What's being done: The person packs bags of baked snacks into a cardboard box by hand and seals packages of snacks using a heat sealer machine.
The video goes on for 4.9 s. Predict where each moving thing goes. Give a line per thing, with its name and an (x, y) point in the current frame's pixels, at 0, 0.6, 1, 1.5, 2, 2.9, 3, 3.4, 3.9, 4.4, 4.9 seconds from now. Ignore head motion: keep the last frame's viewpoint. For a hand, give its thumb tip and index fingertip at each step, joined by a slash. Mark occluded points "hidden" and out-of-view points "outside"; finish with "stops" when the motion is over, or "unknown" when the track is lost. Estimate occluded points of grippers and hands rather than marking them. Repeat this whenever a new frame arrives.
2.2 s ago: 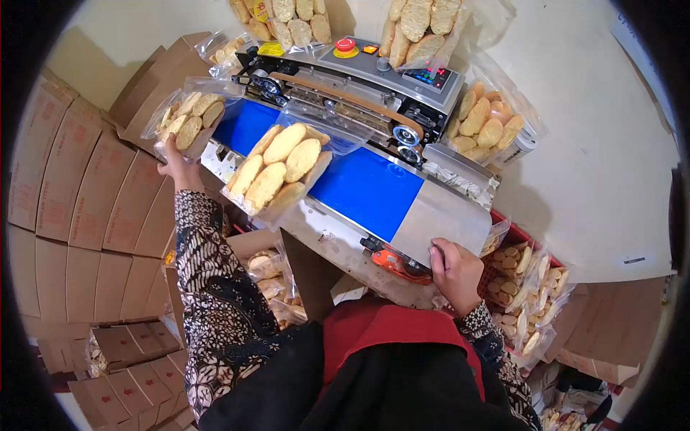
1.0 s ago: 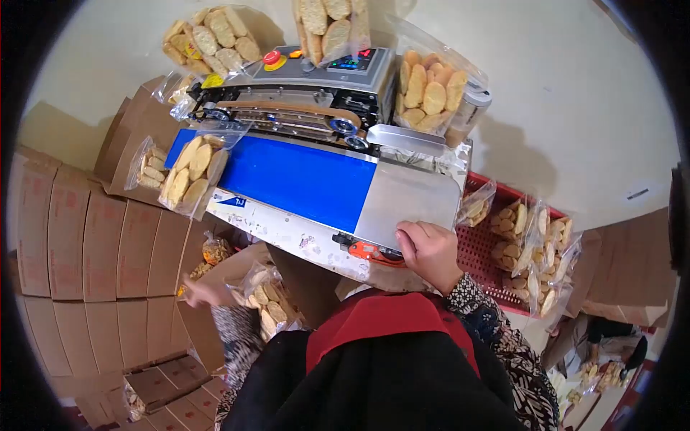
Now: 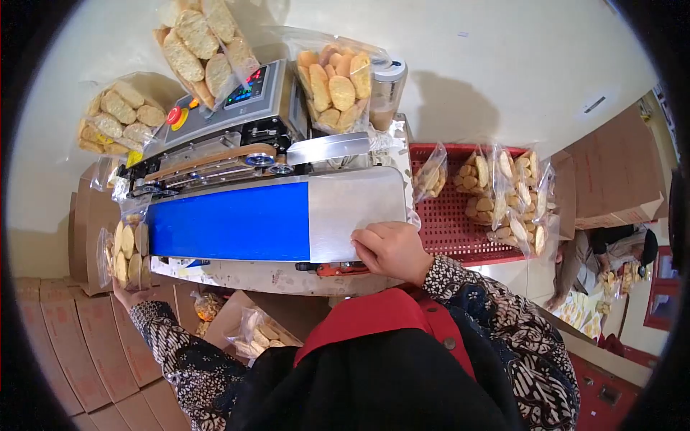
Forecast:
clear bag of oval toasts: (132, 252) (129, 259) (168, 314) (457, 210) (444, 225) (436, 245) stops
clear bag of oval toasts: (430, 176) (430, 176) (430, 176) (430, 176) (430, 176) (427, 188) (435, 189) (506, 233) (347, 278) (297, 266) (264, 265)
left hand: (111, 276)/(126, 271) (121, 282)/(126, 287) (190, 344)/(174, 332) (333, 282)/(268, 232) (327, 284)/(324, 274) (273, 302)/(249, 289) (271, 303)/(249, 289) (336, 266)/(329, 248) (304, 302)/(327, 273) (259, 290)/(286, 269) (230, 289)/(256, 266)
right hand: (361, 244)/(363, 239) (363, 246)/(365, 241) (360, 248)/(362, 240) (567, 221)/(541, 201) (444, 240)/(450, 228) (432, 173)/(432, 172) (446, 175)/(446, 176) (530, 201)/(540, 194) (345, 145)/(360, 134) (306, 155)/(326, 148) (309, 164)/(316, 156)

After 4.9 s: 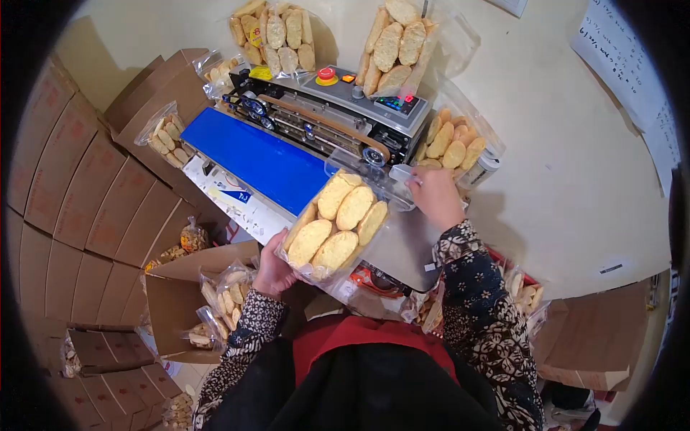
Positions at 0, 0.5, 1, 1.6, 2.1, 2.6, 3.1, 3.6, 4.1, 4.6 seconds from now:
clear bag of oval toasts: (334, 226) (305, 207) (183, 200) (183, 200) (183, 200) (183, 200) (183, 200) (196, 123) (246, 162) (449, 253)
left hand: (278, 227)/(309, 227) (241, 229)/(276, 223) (246, 293)/(247, 289) outside outside (234, 203)/(211, 206) (155, 156)/(163, 163) (159, 143)/(175, 148) (178, 181)/(179, 182) (390, 255)/(377, 219)
right hand: (410, 183)/(416, 181) (400, 241)/(407, 223) (398, 250)/(404, 231) (397, 250)/(401, 229) unknown

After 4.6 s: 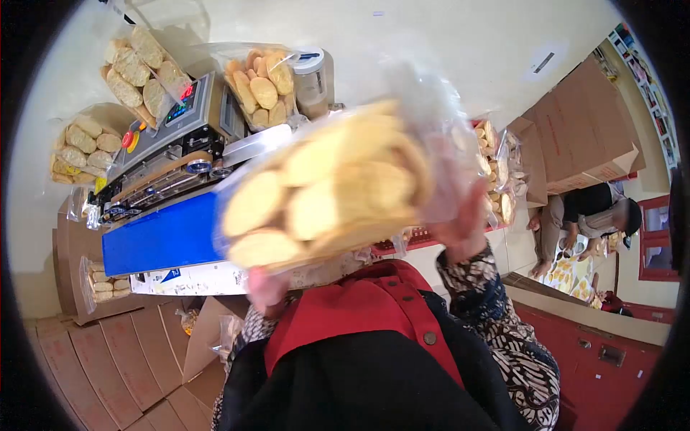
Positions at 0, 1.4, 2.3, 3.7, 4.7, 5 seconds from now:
clear bag of oval toasts: (323, 192) (380, 179) stops
clear bag of oval toasts: hidden (444, 186) (280, 253) (191, 250) (112, 308) (112, 308)
clear bag of oval toasts: (479, 203) (479, 203) hidden (464, 208) (262, 262) (242, 261)
left hand: (249, 257)/(215, 237) (229, 268)/(219, 255) (217, 292)/(243, 249) (149, 287)/(170, 270) (235, 287)/(269, 261) (213, 286)/(248, 266)
right hand: (468, 177)/(426, 146) (459, 196)/(462, 198) (357, 123)/(348, 128) (474, 198)/(476, 201) (289, 127)/(274, 122) (276, 146)/(267, 145)

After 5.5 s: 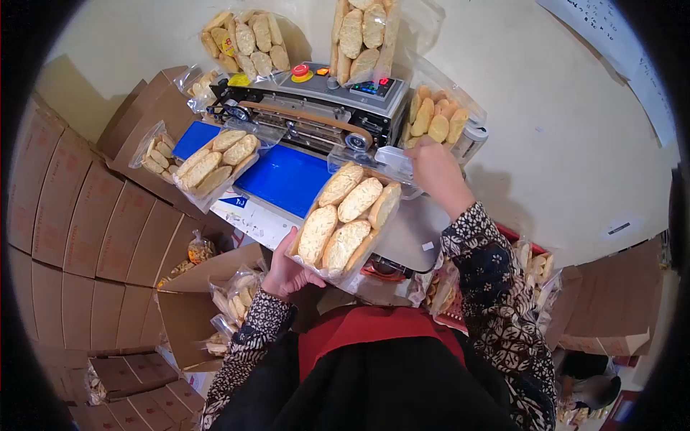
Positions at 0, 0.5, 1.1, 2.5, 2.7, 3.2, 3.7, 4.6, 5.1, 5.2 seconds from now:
clear bag of oval toasts: (216, 162) (216, 162) (188, 146) (163, 227) (219, 299) (248, 288) stops
clear bag of oval toasts: (345, 220) (222, 156) (222, 156) (222, 156) (222, 156) (222, 156) (184, 146) (180, 187) (469, 256) (506, 281)
left hand: (290, 227)/(326, 230) (229, 205)/(246, 205) (143, 156)/(161, 151) (211, 276)/(203, 283) (222, 327)/(223, 332) (222, 287)/(201, 288) (146, 158)/(164, 164) (174, 302)/(170, 314) (360, 297)/(380, 232) (393, 299)/(391, 233)
right hand: (419, 161)/(410, 156) (403, 239)/(407, 233) (407, 239)/(410, 237) (405, 237)/(407, 235) (402, 238)/(404, 235) (399, 235)/(401, 232) (401, 234)/(404, 233) (410, 235)/(414, 234) (547, 290)/(546, 278) (573, 313)/(573, 303)

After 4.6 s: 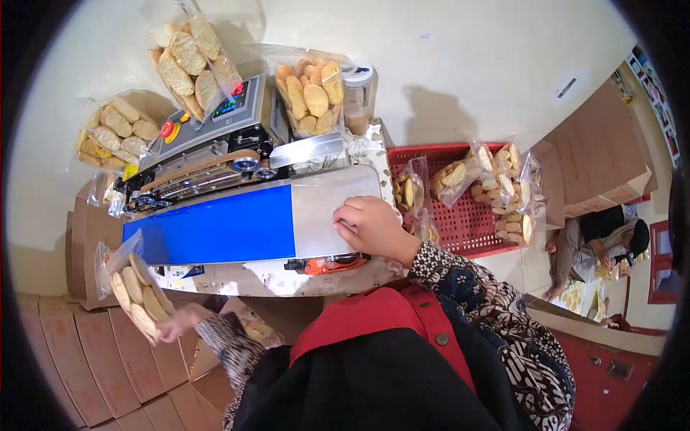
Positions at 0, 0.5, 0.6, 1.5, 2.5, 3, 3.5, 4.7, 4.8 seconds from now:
clear bag of oval toasts: (140, 295) (397, 232) (464, 222) hidden (460, 256) stops
clear bag of oval toasts: (452, 179) (452, 179) (452, 179) (452, 179) (358, 210) (323, 233) (270, 262) (190, 268) (190, 268)
clear bag of oval toasts: (484, 164) (484, 164) (484, 164) (484, 164) (484, 164) (484, 164) (484, 164) (417, 212) (363, 228)
left hand: (201, 390)/(206, 400) (309, 328)/(293, 255) (331, 326)/(298, 256) outside (303, 298)/(320, 264) (271, 302)/(294, 278) (229, 318)/(248, 300) (322, 233)/(325, 193) (306, 258)/(332, 215)
right hand: (340, 226)/(344, 222) (519, 214)/(512, 198) (563, 224)/(558, 211) (443, 204)/(449, 205) (375, 118)/(373, 120) (344, 143)/(347, 143) (444, 183)/(449, 188) (519, 81)/(507, 75) (457, 65)/(445, 63)

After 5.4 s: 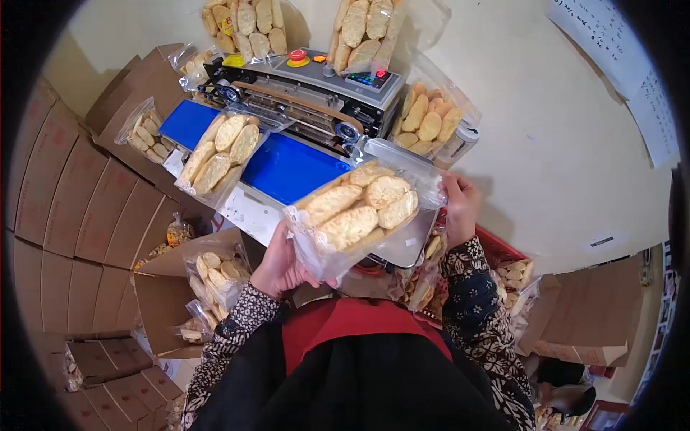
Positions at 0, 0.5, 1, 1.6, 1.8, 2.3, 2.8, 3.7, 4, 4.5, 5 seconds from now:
clear bag of oval toasts: (219, 154) (219, 154) (219, 154) (174, 128) (171, 129) (166, 118) (128, 161) (474, 180) (561, 224) (583, 258) (575, 169)
clear bag of oval toasts: (354, 210) (334, 199) (269, 163) (269, 163) (269, 163) (269, 163) (269, 163) (269, 163) (182, 120) (174, 113) (153, 146)
left hand: (286, 211)/(334, 223) (267, 195)/(309, 210) (227, 193)/(254, 209) (135, 141)/(153, 143) (140, 137)/(159, 136) (145, 131)/(144, 141) (122, 200)/(117, 207) (168, 148)/(165, 155) (157, 136)/(169, 146) (159, 122)/(161, 138) (166, 148)/(153, 185)
right hand: (448, 173)/(442, 175) (416, 169)/(417, 164) (391, 165)/(391, 156) (377, 244)/(379, 225) (380, 243)/(383, 229) (379, 241)/(382, 233) (366, 218)/(366, 211) (541, 245)/(528, 213) (586, 293)/(582, 272) (598, 307)/(604, 294) (566, 224)/(559, 197)

